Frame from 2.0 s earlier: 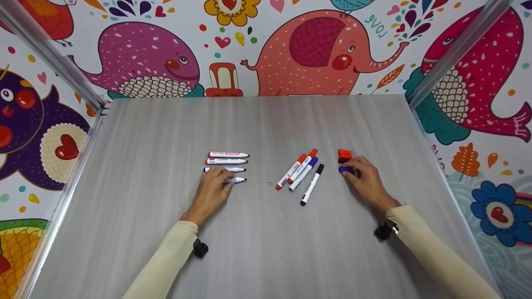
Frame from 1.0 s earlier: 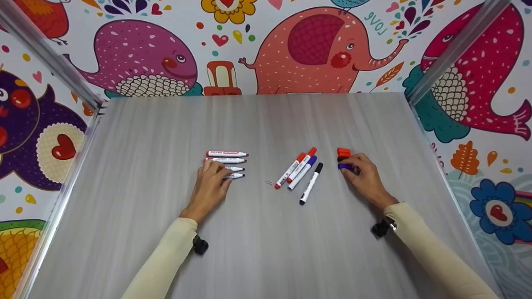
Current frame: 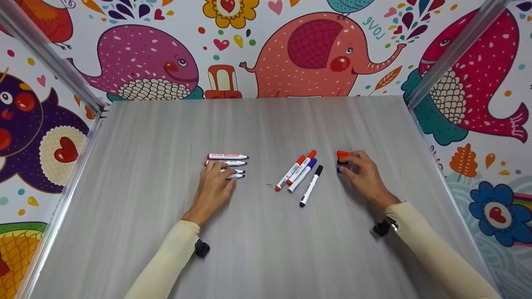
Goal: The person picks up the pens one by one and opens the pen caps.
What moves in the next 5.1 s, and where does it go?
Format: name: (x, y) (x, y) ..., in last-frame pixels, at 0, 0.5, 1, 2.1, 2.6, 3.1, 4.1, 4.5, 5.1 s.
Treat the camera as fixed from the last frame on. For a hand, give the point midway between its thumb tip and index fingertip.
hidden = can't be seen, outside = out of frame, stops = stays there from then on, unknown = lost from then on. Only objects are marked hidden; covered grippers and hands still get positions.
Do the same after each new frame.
white marker with red label: (288, 176) (288, 176) (288, 176) (288, 176) (288, 176) (287, 175) (291, 181) (291, 190) (288, 195)
left hand: (236, 179) (249, 182) (260, 186) (275, 188) (279, 190) (279, 190) (282, 194) (290, 200) (290, 202)
right hand: (340, 169) (334, 167) (320, 167) (305, 167) (303, 164) (301, 163) (301, 166) (297, 169) (292, 172)

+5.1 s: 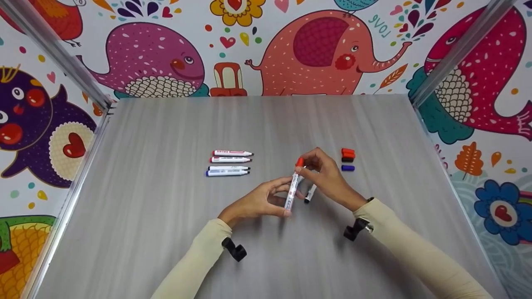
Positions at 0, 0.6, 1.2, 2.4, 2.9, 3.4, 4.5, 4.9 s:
white marker with red label: (293, 191) (283, 193) (281, 194) (283, 194) (282, 193) (270, 188) (247, 187) (241, 189)
red pen cap: (300, 163) (303, 180) (305, 191) (304, 193) (315, 186) (328, 178) (337, 178) (341, 178)
left hand: (295, 198) (290, 200) (291, 200) (296, 198) (290, 195) (280, 194) (254, 192) (248, 193)
right hand: (297, 168) (293, 187) (295, 199) (296, 199) (306, 190) (320, 185) (332, 185) (335, 184)

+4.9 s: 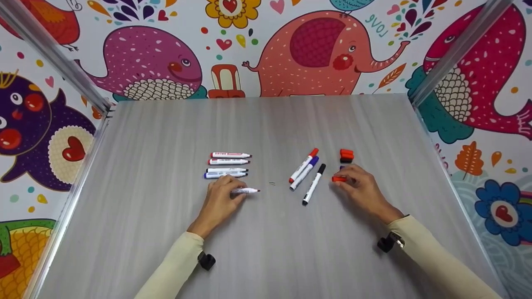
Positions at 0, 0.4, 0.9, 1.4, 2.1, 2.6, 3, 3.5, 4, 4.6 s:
white marker with red label: (239, 191) (233, 191) (226, 190) (224, 186) (223, 183) (224, 182) (225, 180) (226, 179) (224, 179) (223, 183)
red pen cap: (339, 179) (342, 178) (346, 177) (347, 176) (348, 173) (347, 171) (347, 171) (347, 170) (345, 170) hidden
left hand: (246, 196) (240, 195) (232, 193) (231, 190) (230, 186) (231, 185) (233, 183) (232, 182) (245, 183) (266, 181)
right hand: (334, 186) (338, 184) (343, 183) (344, 181) (345, 179) (345, 177) (344, 176) (344, 174) (341, 171) (328, 165)

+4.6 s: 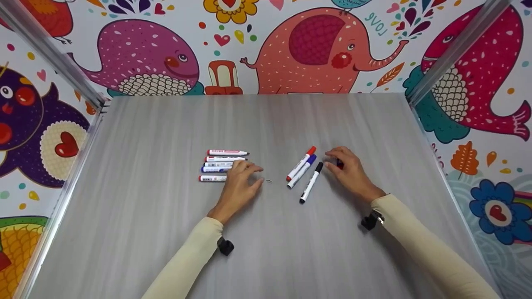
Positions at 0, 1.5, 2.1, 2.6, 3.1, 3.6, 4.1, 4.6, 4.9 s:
white marker with red end: (298, 166) (298, 166) (298, 166) (297, 167) (298, 171) (298, 179) (293, 186) (286, 185) (283, 190)
red pen cap: (312, 150) (312, 150) (312, 150) (311, 149) (311, 151) (308, 156) (305, 162) (304, 165) (303, 169)
left hand: (263, 179) (288, 180) (288, 180) (288, 179) (288, 185) (292, 192) (292, 198) (286, 190) (285, 193)
right hand: (325, 164) (313, 158) (311, 154) (310, 154) (310, 153) (306, 157) (303, 164) (301, 166) (299, 171)

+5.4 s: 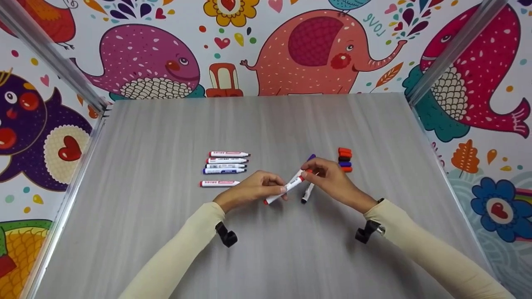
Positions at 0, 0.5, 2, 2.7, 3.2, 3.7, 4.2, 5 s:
white marker with red end: (283, 190) (282, 189) (276, 193) (278, 193) (277, 193) (277, 193) (268, 188) (258, 188)
red pen cap: (306, 174) (305, 179) (299, 193) (299, 193) (299, 192) (299, 191) (319, 172) (320, 175)
left hand: (287, 195) (285, 196) (282, 198) (288, 198) (288, 197) (288, 196) (274, 193) (265, 193)
right hand: (301, 177) (299, 183) (291, 200) (291, 200) (291, 199) (293, 198) (312, 179) (316, 183)

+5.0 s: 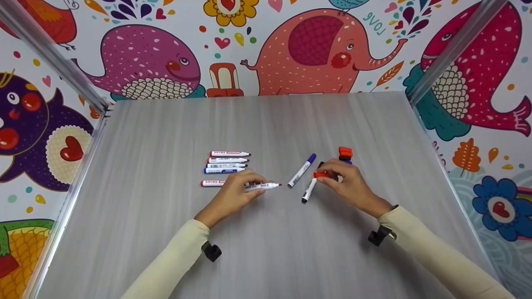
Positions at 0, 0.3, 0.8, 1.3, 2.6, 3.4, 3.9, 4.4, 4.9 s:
white marker with red label: (219, 183) (219, 183) (219, 183) (219, 183) (219, 183) (225, 181) (225, 179) (227, 176) (228, 173)
white marker with red end: (258, 187) (255, 188) (247, 191) (242, 194) (227, 195) (226, 192) (227, 189) (227, 184) (227, 183)
red pen cap: (321, 174) (323, 176) (326, 178) (327, 180) (336, 181) (344, 179) (345, 176) stops
left hand: (266, 192) (262, 193) (254, 197) (249, 200) (232, 199) (231, 195) (231, 192) (232, 188) (232, 185)
right hand: (316, 182) (318, 183) (321, 185) (323, 187) (332, 187) (341, 184) (342, 182) stops

